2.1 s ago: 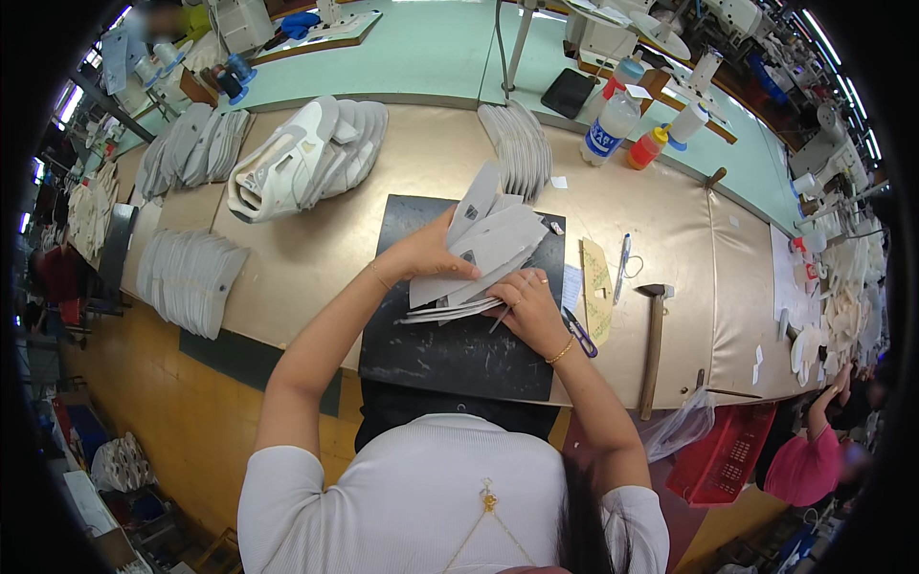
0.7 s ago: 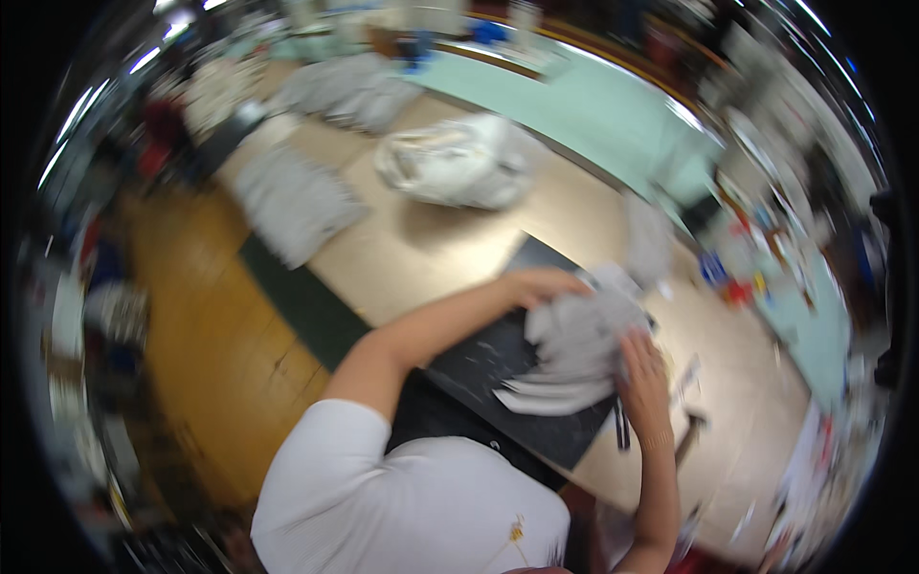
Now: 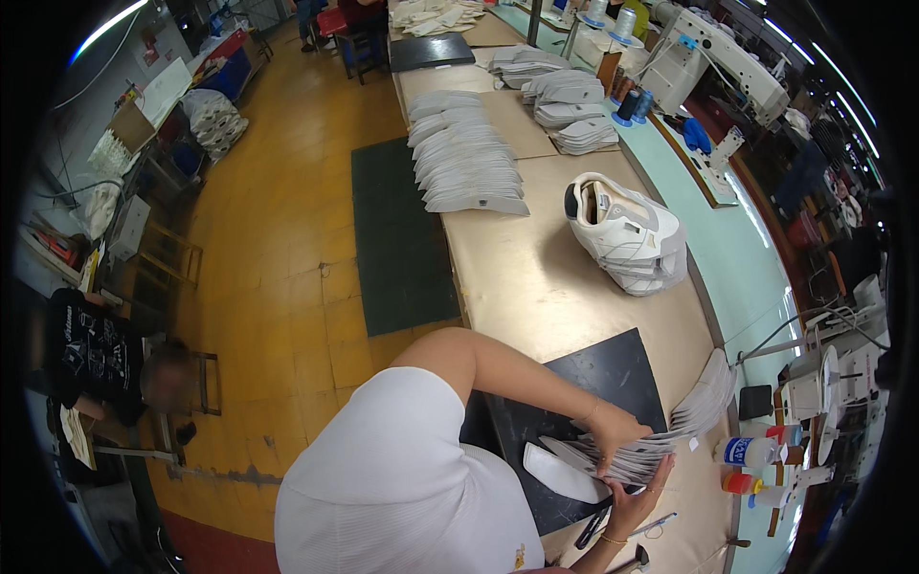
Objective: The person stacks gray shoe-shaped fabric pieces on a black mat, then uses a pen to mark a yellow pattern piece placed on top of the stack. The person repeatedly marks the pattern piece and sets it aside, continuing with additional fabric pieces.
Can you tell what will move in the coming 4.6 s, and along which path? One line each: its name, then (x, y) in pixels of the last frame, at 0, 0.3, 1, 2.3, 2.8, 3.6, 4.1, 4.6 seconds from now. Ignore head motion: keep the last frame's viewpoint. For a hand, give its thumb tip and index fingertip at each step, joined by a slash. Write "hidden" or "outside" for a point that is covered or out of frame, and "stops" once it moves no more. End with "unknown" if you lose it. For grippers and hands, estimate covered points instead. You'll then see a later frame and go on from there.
stack of gray fabric pieces: (629, 459) (624, 443) (613, 432) (584, 443) (588, 436) (596, 434) (578, 439) (566, 443)
thin translucent marking pen: hidden hidden hidden (614, 496) (625, 491) (643, 482) (612, 488) (579, 488)
left hand: (587, 476)/(645, 437) (570, 446)/(639, 422) (563, 437)/(628, 415) (529, 442)/(598, 412) (537, 432)/(602, 396) (527, 444)/(598, 413) (524, 439)/(590, 398) (511, 439)/(574, 416)
right hand: (603, 478)/(668, 456) (582, 453)/(659, 446) (687, 444)/(696, 427) (626, 472)/(640, 446) (553, 506)/(577, 492) (652, 448)/(670, 432) (607, 470)/(624, 436) (559, 473)/(599, 453)

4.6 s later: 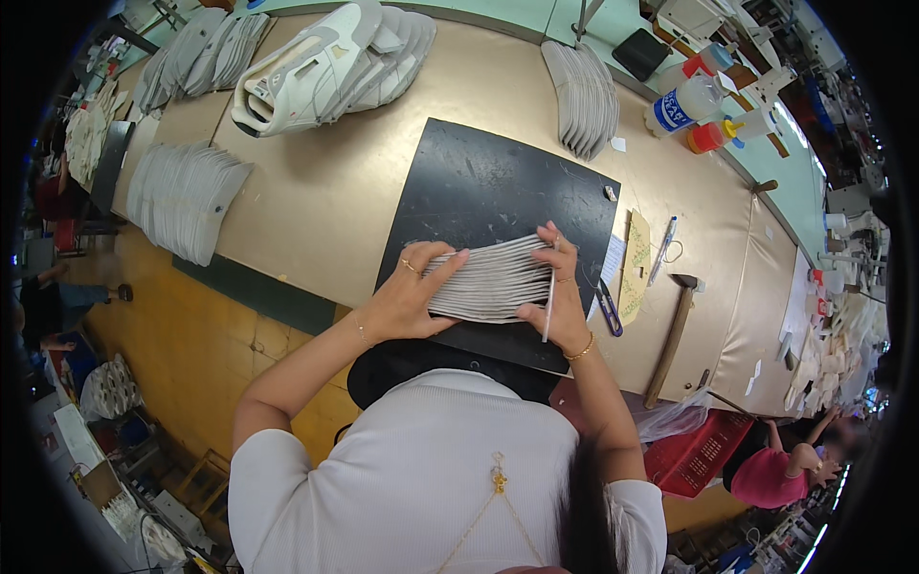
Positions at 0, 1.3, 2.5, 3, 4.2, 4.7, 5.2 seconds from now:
stack of gray fabric pieces: (491, 280) (482, 310) (460, 211) (369, 203) (508, 276) (518, 285) (524, 263)
yellow pattern template: (635, 267) (635, 267) (635, 267) (635, 267) (634, 265) (666, 272) (524, 293)
thin translucent marking pen: (549, 304) (549, 316) (603, 338) (657, 265) (639, 319) (662, 345) (586, 335)
purple thread snips: (609, 309) (609, 309) (608, 306) (645, 247) (664, 313) stops
left hand: (453, 320)/(466, 254) (445, 343)/(464, 291) (426, 275)/(391, 191) (316, 263)/(365, 210) (483, 277)/(467, 232) (486, 318)/(499, 223) (489, 328)/(498, 289)
right hand: (512, 316)/(532, 253) (505, 316)/(531, 287) (604, 321)/(616, 320) (635, 257)/(641, 252) (621, 302)/(652, 293) (643, 320)/(677, 301) (540, 336)/(568, 279)

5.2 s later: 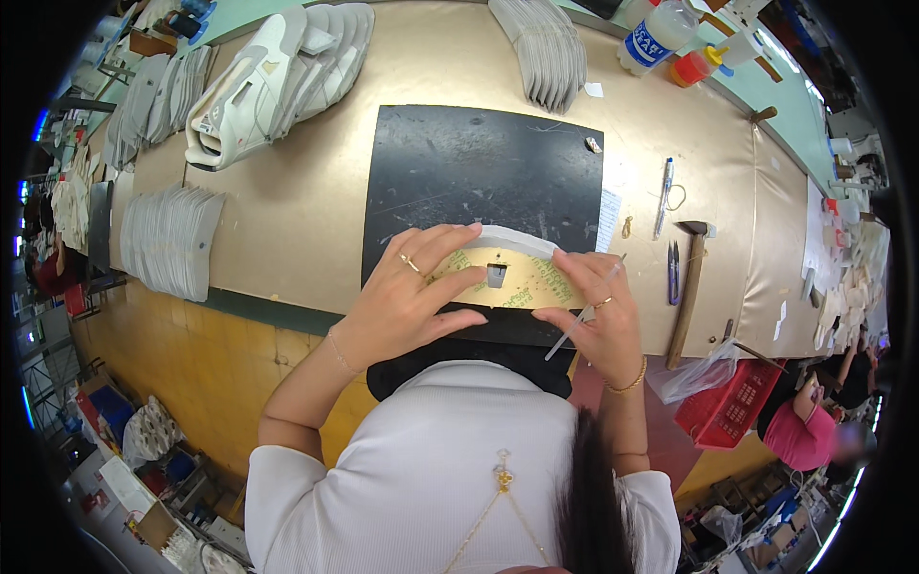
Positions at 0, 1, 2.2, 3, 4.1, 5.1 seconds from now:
yellow pattern template: (503, 277) (504, 266) (491, 268) (492, 270) (507, 243) (495, 215)
thin translucent marking pen: (584, 309) (584, 305) (551, 240) (553, 237) (707, 290) (691, 305)
left hand: (478, 317)/(479, 275) (474, 299)/(483, 264) (479, 292)/(492, 262) (485, 294)/(492, 267) (480, 271)/(484, 222) (458, 247)/(458, 196)
right hand: (536, 316)/(555, 251) (539, 309)/(556, 249) (508, 242)/(520, 238) (511, 241)/(519, 240) (688, 271)/(662, 255) (670, 286)/(645, 272)

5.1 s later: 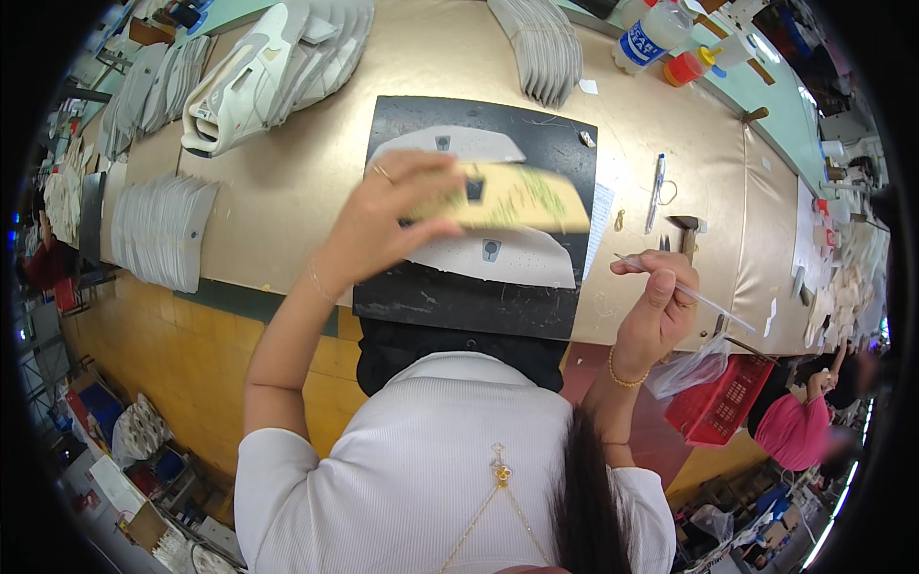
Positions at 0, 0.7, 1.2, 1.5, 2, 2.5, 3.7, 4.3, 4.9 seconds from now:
yellow pattern template: (495, 198) (502, 255) (495, 252) (495, 253) (496, 252) (504, 233) (497, 258) (493, 251) (502, 250)
thin translucent marking pen: (686, 291) (664, 285) (551, 227) (539, 225) (528, 227) (672, 245) (555, 224) (529, 219) (614, 226)
left hand: (454, 235)/(456, 184) (463, 284)/(478, 248) (468, 281)/(479, 249) (473, 281)/(481, 250) (473, 280)/(482, 251) (465, 259)/(476, 217) (471, 284)/(480, 257) stops
right hand: (666, 272)/(641, 260) (634, 267)/(616, 259) (503, 228)/(511, 227) (497, 228)/(508, 227) (499, 228)/(505, 226) (649, 223)/(622, 213) (507, 229)/(520, 232) (499, 224)/(510, 227) (551, 209)/(558, 221)

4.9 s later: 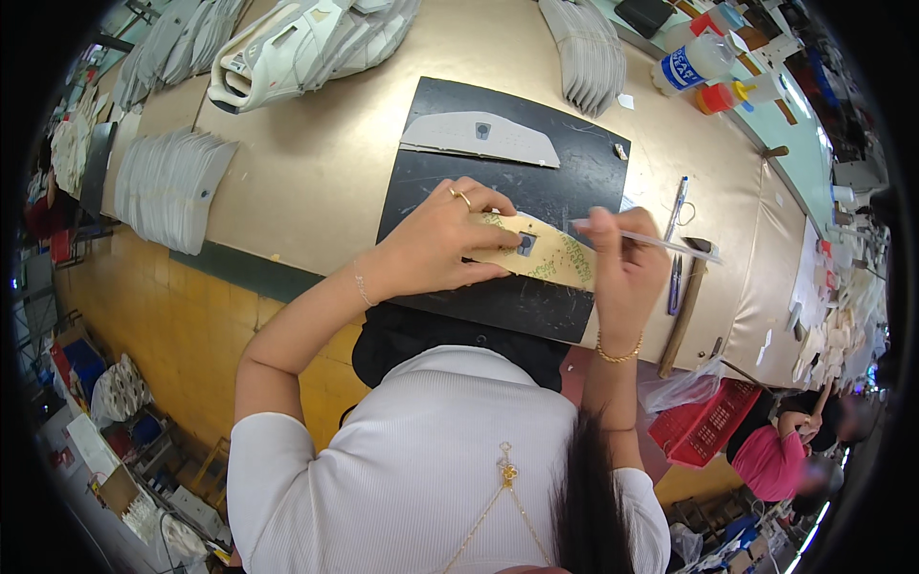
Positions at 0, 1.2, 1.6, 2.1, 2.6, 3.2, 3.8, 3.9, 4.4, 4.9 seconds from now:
yellow pattern template: (531, 248) (528, 249) (522, 247) (519, 249) (525, 248) (529, 200) (531, 249) stops
thin translucent marking pen: (646, 240) (672, 275) (581, 218) (552, 215) (591, 224) (687, 283) (674, 281) (667, 278) (607, 238) (570, 224)
left hand: (495, 272)/(510, 245) (492, 274)/(512, 244) (497, 273)/(512, 245) (498, 272)/(507, 248) (497, 273)/(512, 247) (484, 226)/(504, 189) (500, 275)/(519, 243) stops
right hand: (589, 215)/(593, 228) (618, 241)/(615, 247) (538, 220)/(544, 225) (528, 219)/(541, 224) (541, 215)/(557, 226) (639, 241)/(638, 249) (614, 242)/(616, 250) (605, 240)/(608, 249) (553, 228)/(559, 231) (540, 226)/(547, 226)

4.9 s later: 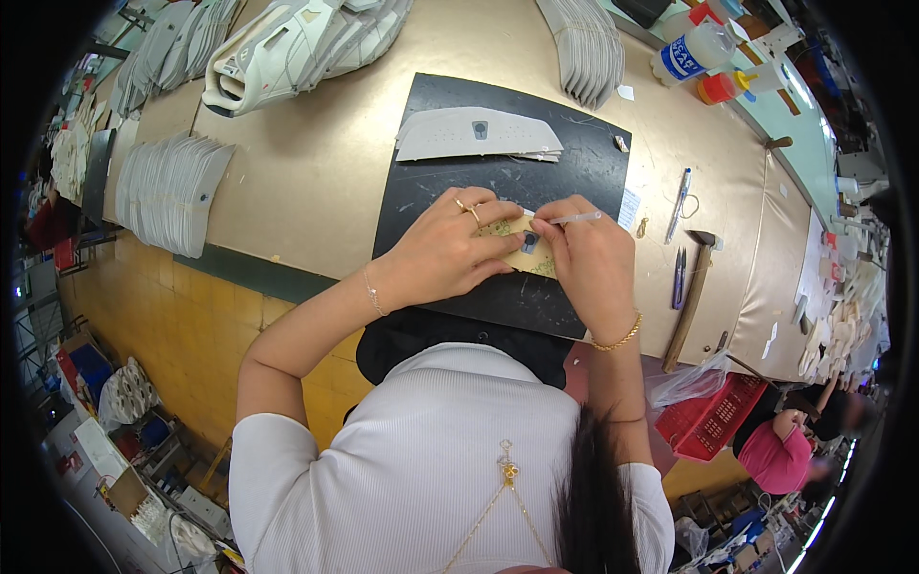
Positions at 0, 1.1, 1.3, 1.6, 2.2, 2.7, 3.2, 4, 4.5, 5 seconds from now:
yellow pattern template: (527, 245) (530, 195) (514, 149) (531, 246) (530, 246) (527, 246) (538, 251) (535, 210) (534, 245) (530, 244)
thin translucent marking pen: (569, 218) (699, 286) (696, 290) (683, 284) (642, 253) (597, 220) (583, 216) (709, 258) (681, 276) (648, 263)
left hand: (504, 271)/(515, 244) (490, 222)/(505, 179) (478, 186)/(493, 143) (497, 272)/(515, 240) (497, 272)/(515, 241) (500, 273)/(513, 242) (517, 272)/(526, 248) (499, 233)/(513, 190) (496, 270)/(513, 237) (495, 270)/(512, 239)
right hand: (538, 221)/(545, 221) (648, 229)/(647, 239) (651, 240)/(649, 249) (636, 239)/(633, 243) (577, 224)/(586, 230) (542, 219)/(549, 224) (546, 224)/(556, 226) (658, 219)/(656, 221) (635, 232)/(639, 224) (610, 228)/(602, 223)

